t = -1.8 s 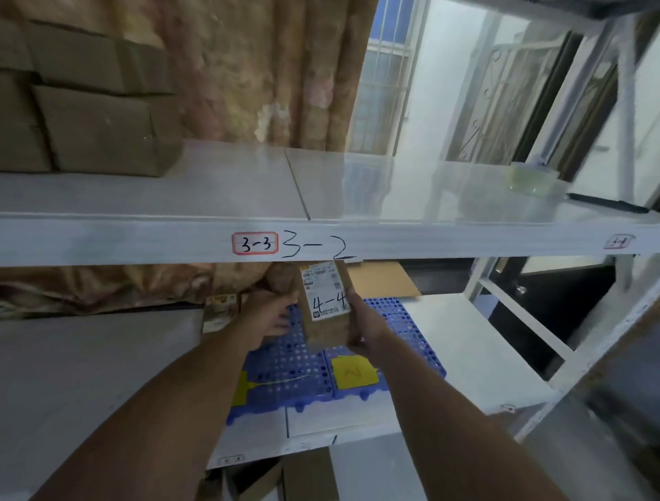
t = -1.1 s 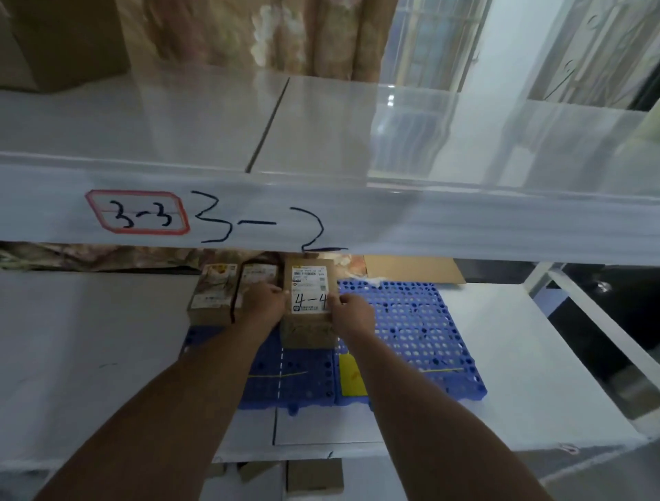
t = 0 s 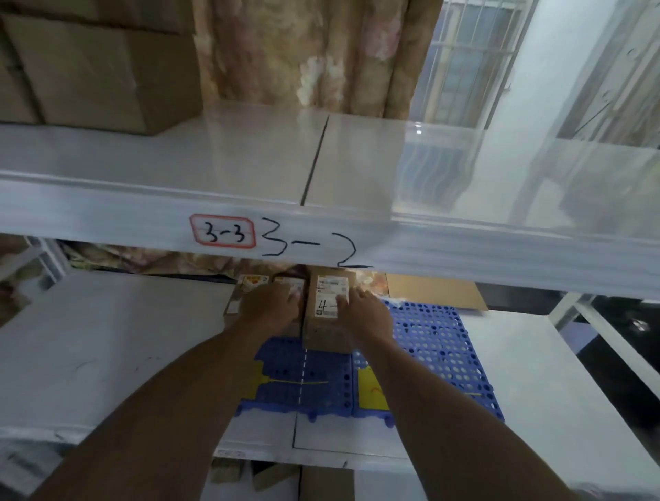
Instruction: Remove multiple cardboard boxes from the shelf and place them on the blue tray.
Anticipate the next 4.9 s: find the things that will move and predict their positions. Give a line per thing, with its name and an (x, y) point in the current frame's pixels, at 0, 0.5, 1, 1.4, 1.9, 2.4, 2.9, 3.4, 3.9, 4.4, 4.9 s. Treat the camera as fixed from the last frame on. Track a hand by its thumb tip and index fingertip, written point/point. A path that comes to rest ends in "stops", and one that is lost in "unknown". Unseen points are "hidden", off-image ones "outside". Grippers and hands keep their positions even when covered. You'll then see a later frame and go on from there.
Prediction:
left hand: (294, 290)/(287, 301) (103, 291)/(99, 262) outside unknown
right hand: (343, 295)/(352, 295) (141, 294)/(175, 270) outside unknown

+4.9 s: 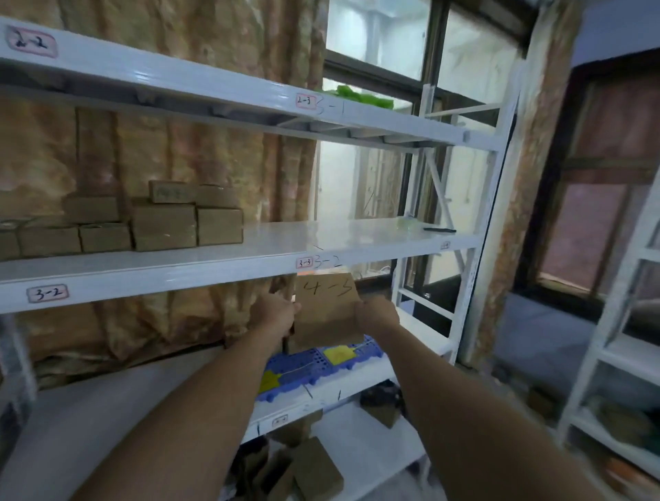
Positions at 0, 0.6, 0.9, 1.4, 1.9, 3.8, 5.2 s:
flat cardboard box marked 4-3: (326, 309) (291, 327) (257, 323) (244, 328) stops
left hand: (301, 304)/(289, 304) (273, 326)/(269, 334) (240, 323)/(241, 329) (229, 326)/(230, 327) (231, 331)/(233, 333) (119, 342)/(45, 355) (44, 221)/(37, 237)
right hand: (360, 305)/(362, 310) (320, 321)/(320, 332) (287, 314)/(289, 319) (271, 316)/(267, 315) (278, 318)/(273, 322) (119, 338)/(118, 325) (51, 209)/(84, 192)

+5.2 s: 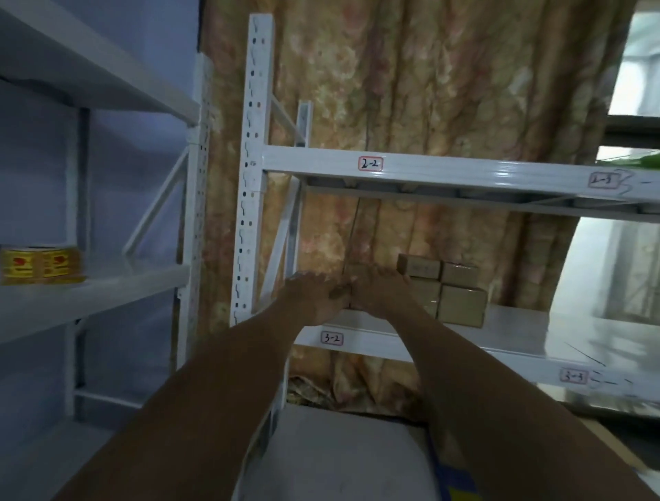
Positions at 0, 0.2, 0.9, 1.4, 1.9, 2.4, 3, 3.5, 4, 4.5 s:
small cardboard box with diagonal yellow sticker: (356, 273) (356, 273) (356, 273) (358, 256) (443, 261) outside outside outside (652, 450) (533, 421)
left hand: (353, 289)/(340, 297) (355, 281)/(344, 269) (346, 260)/(344, 275) (341, 240)/(342, 266) (425, 261)/(422, 268) outside outside outside (632, 449)/(617, 449) (520, 414)/(520, 420)
right hand: (353, 278)/(369, 266) (368, 273)/(382, 265) (356, 269)/(364, 275) (354, 261)/(366, 248) (464, 258)/(468, 267) outside outside outside outside (539, 414)/(542, 425)

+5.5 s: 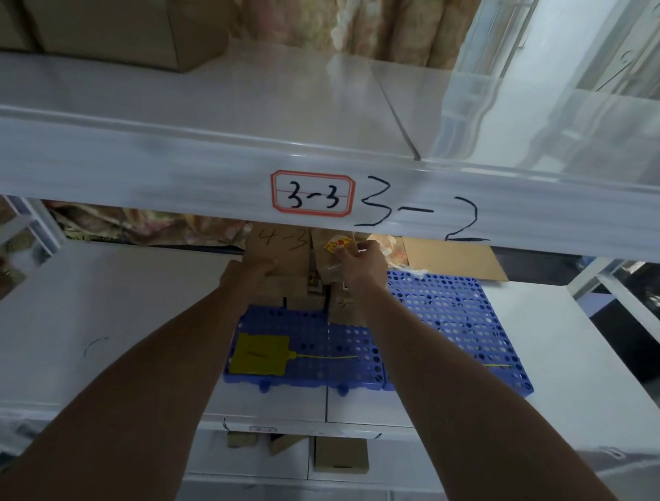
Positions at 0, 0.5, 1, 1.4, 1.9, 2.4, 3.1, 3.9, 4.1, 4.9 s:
cardboard box with white 4-4 label: (344, 304) (344, 304) (344, 304) (344, 304) (361, 278) (359, 278) (360, 275) (361, 285) stops
flat cardboard box marked 4-3: (278, 258) (261, 256) (256, 258) (261, 259) stops
small cardboard box with diagonal yellow sticker: (332, 254) (311, 257) (307, 266) (312, 267) (317, 268) stops
left hand: (283, 254)/(240, 264) (257, 259)/(230, 266) (251, 258)/(231, 266) (256, 257)/(237, 264) (258, 261)/(249, 258) (241, 245)/(224, 254) (253, 266)/(243, 261) (240, 249)/(216, 247) (244, 265)/(233, 250) unknown
right hand: (341, 245)/(355, 248) (316, 254)/(332, 257) (315, 264)/(333, 257) (324, 268)/(339, 264) (341, 263)/(354, 260) (346, 268)/(360, 266) (356, 278)/(375, 272) (368, 277)/(376, 268) (343, 281)/(350, 259) unknown

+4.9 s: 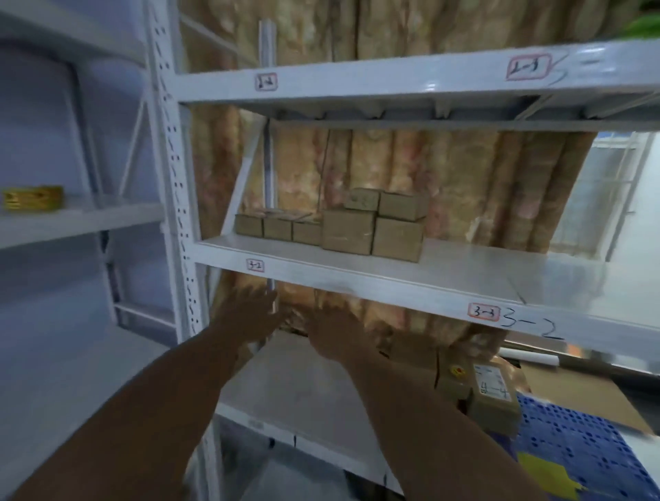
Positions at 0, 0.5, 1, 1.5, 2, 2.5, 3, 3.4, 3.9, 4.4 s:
small cardboard box with straight yellow sticker and handwriting: (362, 199) (362, 199) (362, 199) (362, 199) (366, 199) (358, 199) (346, 183) (390, 194) outside outside

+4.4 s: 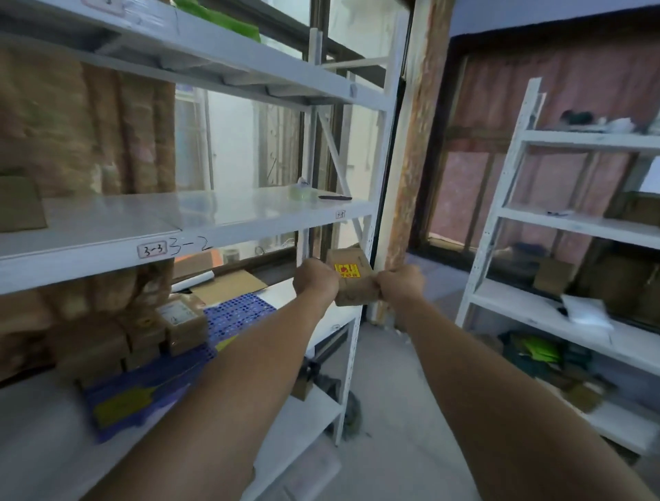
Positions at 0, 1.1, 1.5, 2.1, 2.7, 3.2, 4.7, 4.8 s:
small cardboard box with straight yellow sticker and handwriting: (353, 275) (178, 294) (151, 311) (157, 307) (150, 303) (150, 303) hidden hidden
left hand: (328, 271)/(325, 274) (163, 299)/(166, 297) (129, 309)/(133, 312) (133, 310)/(139, 310) (118, 318)/(111, 319) outside outside outside
right hand: (379, 279)/(378, 284) (194, 288)/(191, 290) (166, 303)/(165, 307) (170, 303)/(171, 309) (147, 302)/(147, 299) outside outside outside

